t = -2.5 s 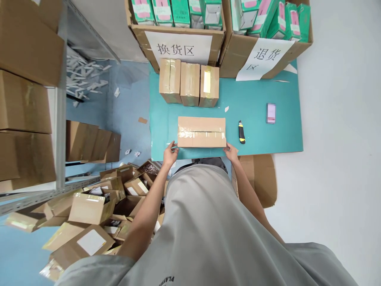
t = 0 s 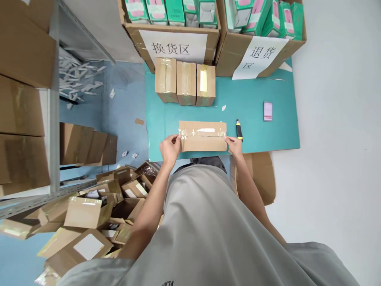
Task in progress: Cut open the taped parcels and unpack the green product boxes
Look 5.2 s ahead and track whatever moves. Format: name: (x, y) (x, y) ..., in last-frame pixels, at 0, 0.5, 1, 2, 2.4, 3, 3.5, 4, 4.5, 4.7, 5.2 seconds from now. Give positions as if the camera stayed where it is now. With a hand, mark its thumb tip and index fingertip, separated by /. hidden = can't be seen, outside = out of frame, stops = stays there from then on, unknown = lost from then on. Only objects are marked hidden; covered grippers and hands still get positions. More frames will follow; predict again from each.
taped cardboard parcel with white label: (202, 136) (206, 136) (210, 135) (168, 135) (179, 135) (200, 136) (209, 133) (222, 133) (212, 131) (206, 120) (207, 130)

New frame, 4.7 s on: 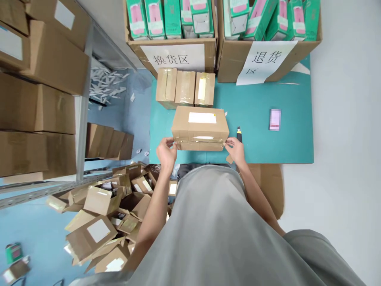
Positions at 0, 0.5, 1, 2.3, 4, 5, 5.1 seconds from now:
taped cardboard parcel with white label: (200, 129) (204, 137) (205, 138) (203, 133) (199, 146) (200, 141) (202, 141)
row of three taped cardboard parcels: (185, 88) (185, 88) (185, 88) (185, 88) (184, 89) (208, 89) (208, 89)
left hand: (175, 143)/(175, 139) (177, 143)/(178, 141) (177, 128)/(182, 132) (188, 153)/(185, 152) (165, 100)/(162, 99) (179, 131)/(173, 129) (183, 135)/(175, 131)
right hand: (223, 143)/(223, 141) (229, 138)/(226, 137) (230, 124)/(227, 131) (223, 147)/(226, 144) (205, 102)/(209, 97) (236, 139)/(241, 135) (237, 139)/(240, 135)

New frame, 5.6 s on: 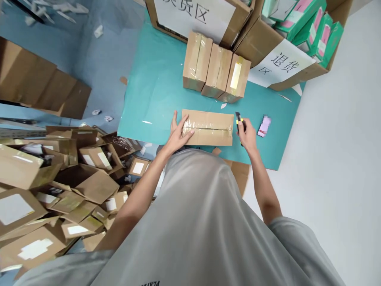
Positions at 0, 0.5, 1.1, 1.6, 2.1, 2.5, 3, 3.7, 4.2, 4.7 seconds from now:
taped cardboard parcel with white label: (207, 129) (208, 129) (207, 129) (206, 130) (204, 129) (194, 126) (185, 124) (223, 123) stops
black and yellow utility knife: (240, 123) (198, 130) (196, 130) (203, 127) (243, 132) (239, 135) (215, 134) (246, 119) (220, 135) (211, 133)
left hand: (194, 132)/(187, 114) (189, 133)/(187, 117) (189, 133)/(187, 117) (189, 132)/(186, 117) (189, 130)/(184, 116) (173, 124)/(169, 111) (157, 121)/(154, 111) (204, 117)/(203, 109) (207, 115)/(205, 108) (207, 115)/(206, 108)
right hand: (238, 122)/(236, 122) (196, 130)/(196, 127) (198, 128)/(194, 126) (194, 128)/(190, 127) (236, 132)/(232, 134) (238, 134)/(236, 133) (211, 128)/(214, 135) (243, 120)/(245, 122) (226, 139)/(224, 129) (215, 137)/(214, 127)

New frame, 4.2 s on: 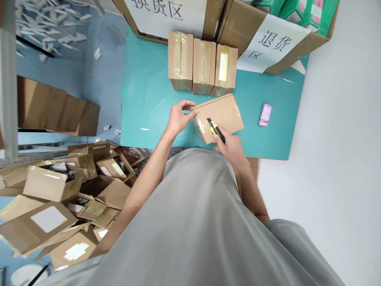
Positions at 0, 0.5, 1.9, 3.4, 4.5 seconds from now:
taped cardboard parcel with white label: (218, 118) (219, 118) (218, 117) (220, 121) (211, 120)
black and yellow utility knife: (216, 131) (206, 131) (202, 128) (206, 142) (237, 132)
left hand: (197, 112)/(194, 106) (197, 112)/(195, 106) (198, 111)/(193, 107) (198, 110)/(194, 109) (221, 120)/(223, 116)
right hand: (218, 134)/(216, 124) (207, 134)/(206, 123) (206, 135)/(204, 122) (211, 148)/(205, 133) (235, 134)/(234, 129)

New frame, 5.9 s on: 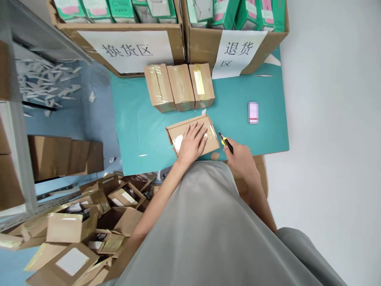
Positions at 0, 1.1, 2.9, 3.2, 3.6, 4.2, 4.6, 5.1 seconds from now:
taped cardboard parcel with white label: (192, 137) (203, 136) (202, 133) (203, 134) (190, 134) (203, 129) stops
black and yellow utility knife: (226, 144) (231, 130) hidden (244, 128) (231, 132) (232, 125) (228, 121) (195, 146)
left hand: (207, 138)/(209, 129) (184, 142)/(181, 135) (184, 139)/(182, 131) (183, 139)/(180, 131) (164, 140)/(161, 134) (184, 141)/(183, 136) (178, 128)/(176, 119) (186, 129)/(181, 122)
right hand: (226, 145)/(222, 143) (229, 130)/(227, 134) unknown

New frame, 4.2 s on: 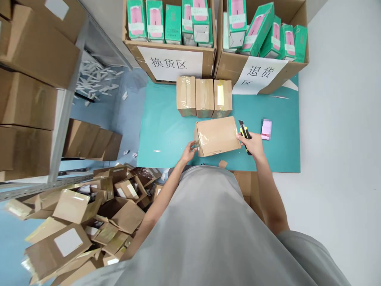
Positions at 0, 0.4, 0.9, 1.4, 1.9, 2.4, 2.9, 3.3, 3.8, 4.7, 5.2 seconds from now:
taped cardboard parcel with white label: (217, 136) (217, 136) (217, 137) (216, 137) (217, 137) (216, 138) (209, 141) (208, 141) (209, 142) (191, 141) (204, 139)
black and yellow utility knife: (246, 136) (242, 132) (209, 150) (203, 146) (204, 154) (244, 142) (233, 150) (230, 150) (227, 159) (235, 146) (232, 156)
left hand: (198, 145)/(197, 140) (196, 131)/(195, 123) (202, 133)/(199, 127) (202, 133)/(200, 127) (200, 132)/(200, 127) (199, 130)/(197, 126) (225, 143)/(228, 141) (225, 144)/(228, 141) (224, 144)/(227, 141) (166, 135)/(163, 139) (175, 137)/(177, 143)
right hand: (235, 134)/(238, 136) (235, 133)/(238, 136) (209, 153)/(208, 149) (203, 148)/(205, 146) (207, 159)/(206, 159) (242, 138)/(242, 137) (233, 152)/(231, 148) (231, 153)/(230, 148) (228, 163)/(226, 159) (232, 147)/(235, 144) (226, 139)/(226, 139)

